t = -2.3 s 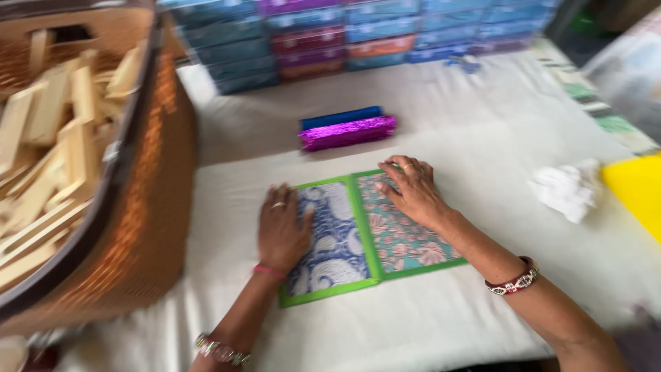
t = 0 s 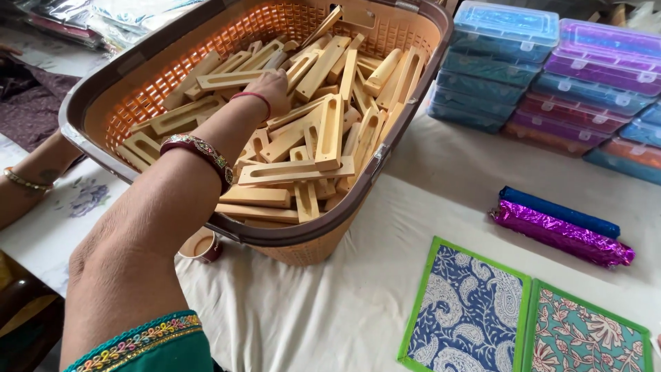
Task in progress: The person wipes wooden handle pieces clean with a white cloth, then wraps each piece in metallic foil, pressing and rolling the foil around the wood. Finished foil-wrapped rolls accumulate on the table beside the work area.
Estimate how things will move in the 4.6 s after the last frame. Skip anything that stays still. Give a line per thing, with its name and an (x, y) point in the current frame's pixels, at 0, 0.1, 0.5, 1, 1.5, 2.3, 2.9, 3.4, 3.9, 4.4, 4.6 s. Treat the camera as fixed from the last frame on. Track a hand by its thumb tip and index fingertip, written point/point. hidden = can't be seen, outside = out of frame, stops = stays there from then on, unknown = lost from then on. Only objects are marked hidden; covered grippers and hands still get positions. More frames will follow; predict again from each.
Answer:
white cloth: hidden hidden hidden outside outside outside (619, 343) (531, 345) outside outside (532, 361)
slotted wooden handle piece: hidden hidden hidden (256, 68) (368, 87) (514, 309) (526, 317) (535, 323) stops
left hand: (283, 95)/(278, 76) (282, 76)/(270, 63) (233, 103)/(222, 87) (239, 99)/(225, 65) (376, 146)/(357, 128) (520, 348)/(504, 287) (503, 300)/(520, 308) (501, 303)/(512, 319) (509, 308)/(522, 313) (507, 307)/(522, 313) (485, 293)/(520, 317)

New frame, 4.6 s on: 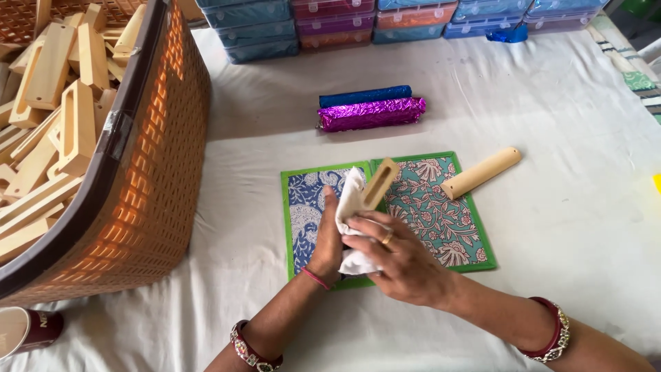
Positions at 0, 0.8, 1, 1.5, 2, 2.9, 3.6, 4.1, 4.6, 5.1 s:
white cloth: (353, 222) (409, 189) (411, 184) (383, 196) (358, 246) (399, 176) (409, 189) (377, 218) (395, 208) (377, 245)
slotted wooden handle piece: (373, 193) (374, 207) (374, 205) (374, 212) (368, 190) (375, 207) (373, 219) (359, 200) (362, 205) (362, 207)
left hand: (323, 191)/(366, 194) (365, 207)/(381, 212) (357, 198)/(378, 225) (340, 195)/(378, 205) (332, 190)/(368, 202) (364, 200)/(379, 201) (365, 205)/(376, 200) (348, 194)/(362, 183) (353, 194)/(370, 201) (360, 197)/(374, 205)
right hand: (362, 268)/(350, 242) (407, 197)/(408, 163) (397, 201)/(403, 169) (380, 233)/(373, 212) (364, 286)/(349, 259) (389, 208)/(383, 180) (401, 201)/(398, 173) (371, 242)/(367, 197) (390, 230)/(389, 194) (379, 265)/(364, 246)

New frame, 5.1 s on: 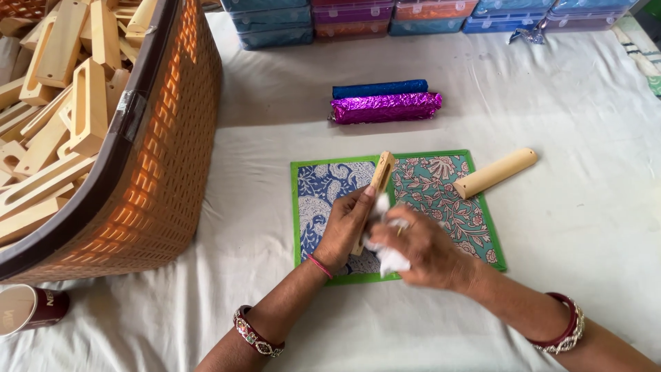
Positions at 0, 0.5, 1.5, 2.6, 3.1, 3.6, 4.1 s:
white cloth: (386, 240) (399, 205) (373, 211) (412, 185) (383, 227) (355, 243) (414, 190)
slotted wooden handle piece: (373, 202) (376, 206) (373, 200) (391, 209) (372, 195) (366, 188) (387, 211)
left hand: (372, 191)/(385, 200) (375, 191)/(388, 205) (355, 181)/(380, 187) (383, 196)/(385, 176) (369, 190)/(372, 172) (353, 182)/(369, 169) (380, 200)/(397, 202)
right hand: (387, 260)/(374, 240) (398, 232)/(387, 210) (391, 235)/(372, 218) (411, 212)/(402, 182) (389, 248)/(370, 233) (377, 258)/(349, 261) (442, 192)/(421, 166)

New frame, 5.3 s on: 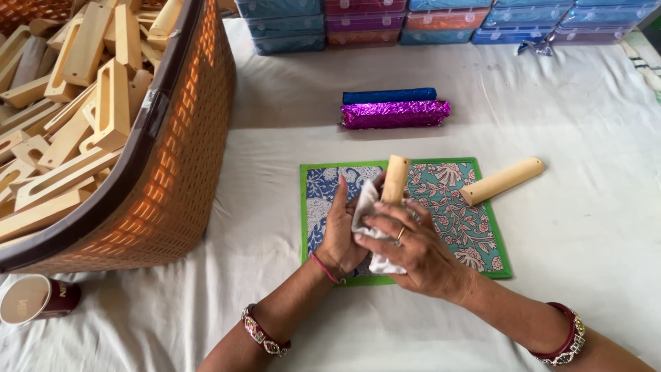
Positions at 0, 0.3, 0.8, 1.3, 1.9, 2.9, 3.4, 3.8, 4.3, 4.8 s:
white cloth: (372, 227) (423, 177) (446, 196) (386, 241) (406, 225) (464, 187) (403, 213) (434, 197) (424, 200) (520, 169)
slotted wooden handle piece: (391, 200) (403, 228) (400, 225) (380, 206) (401, 171) (417, 203) (412, 200) (407, 205) (401, 199) (292, 168)
left hand: (339, 178)/(386, 177) (393, 210)/(407, 195) (402, 227)/(408, 191) (378, 191)/(391, 192) (390, 200)/(400, 190) (383, 223)/(385, 199) (382, 230)/(381, 201) (385, 232)/(381, 201) (378, 225)/(373, 197) (274, 178)/(261, 157)
right hand: (373, 271)/(357, 241) (419, 198)/(418, 171) (429, 192)/(436, 177) (387, 271)/(367, 250) (407, 248)/(397, 231) (462, 195)/(462, 168) (407, 236)/(396, 215) (429, 216)/(423, 198) (423, 216)/(422, 201) (514, 192)/(500, 164)

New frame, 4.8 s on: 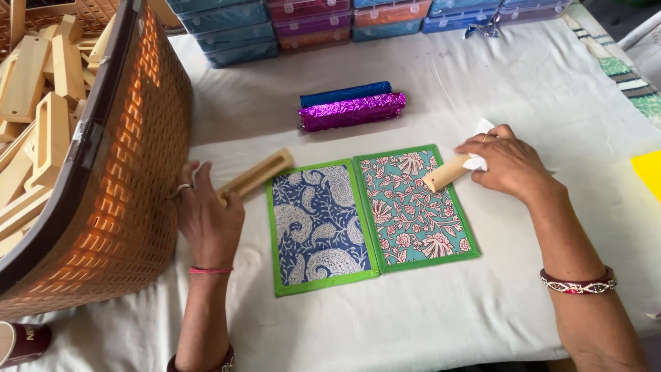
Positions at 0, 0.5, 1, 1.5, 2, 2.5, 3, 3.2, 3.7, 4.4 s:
white cloth: (478, 151) (419, 170) (375, 215) (394, 193) (377, 211) (405, 192) (368, 219) (396, 183) (364, 205) (351, 214)
slotted wooden handle piece: (458, 167) (389, 194) (367, 200) (363, 204) (362, 201) (359, 203) (366, 198) (365, 200) (357, 206) (376, 191)
left hand: (234, 190)/(218, 170) (363, 229)/(343, 195) (345, 227)/(335, 189) (345, 230)/(337, 194) (345, 229)/(334, 190) (343, 228)/(328, 184) (340, 226)/(328, 182) (348, 226)/(339, 198) (347, 216)/(343, 205) (346, 223)/(348, 204)
right hand: (476, 174)/(459, 149) (409, 188)/(404, 181) (368, 229)/(363, 203) (396, 208)/(387, 191) (376, 212)/(368, 204) (386, 215)/(373, 187) (368, 232)/(353, 221) (400, 195)/(388, 187) (380, 211)/(363, 195) (365, 230)/(339, 197)

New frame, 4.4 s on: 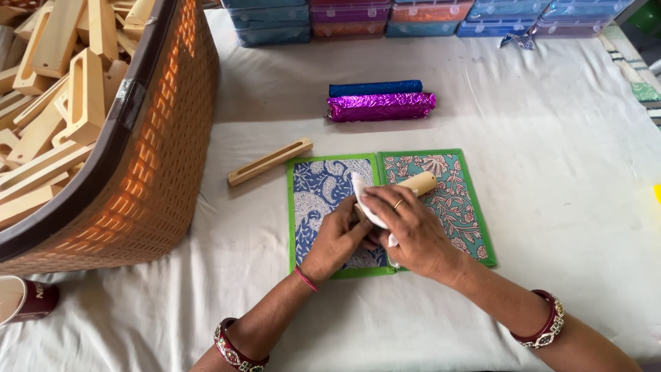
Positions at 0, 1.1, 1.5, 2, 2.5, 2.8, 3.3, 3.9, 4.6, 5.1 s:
white cloth: (373, 213) (410, 206) (394, 215) (372, 240) (393, 205) (431, 201) (386, 208) (363, 246) (400, 203) (386, 211)
slotted wooden handle piece: (400, 193) (386, 195) (349, 180) (343, 196) (375, 211) (389, 220) (361, 211) (347, 204) (360, 220) (362, 223)
left hand: (367, 222)/(369, 203) (365, 205)/(364, 215) (325, 180)/(323, 171) (326, 178)/(346, 167) (378, 225)/(390, 204) (392, 242)/(401, 224) (354, 195)/(373, 204) (334, 191)/(349, 177) (359, 201)/(375, 206) (365, 205)/(374, 194)
right hand: (385, 231)/(364, 195) (404, 206)/(402, 177) (391, 223)/(389, 194) (368, 259)/(363, 226) (387, 211)/(391, 178) (434, 174)/(422, 172) (383, 214)/(383, 185) (369, 263)/(354, 250) (406, 204)/(395, 183) (384, 230)/(374, 210)

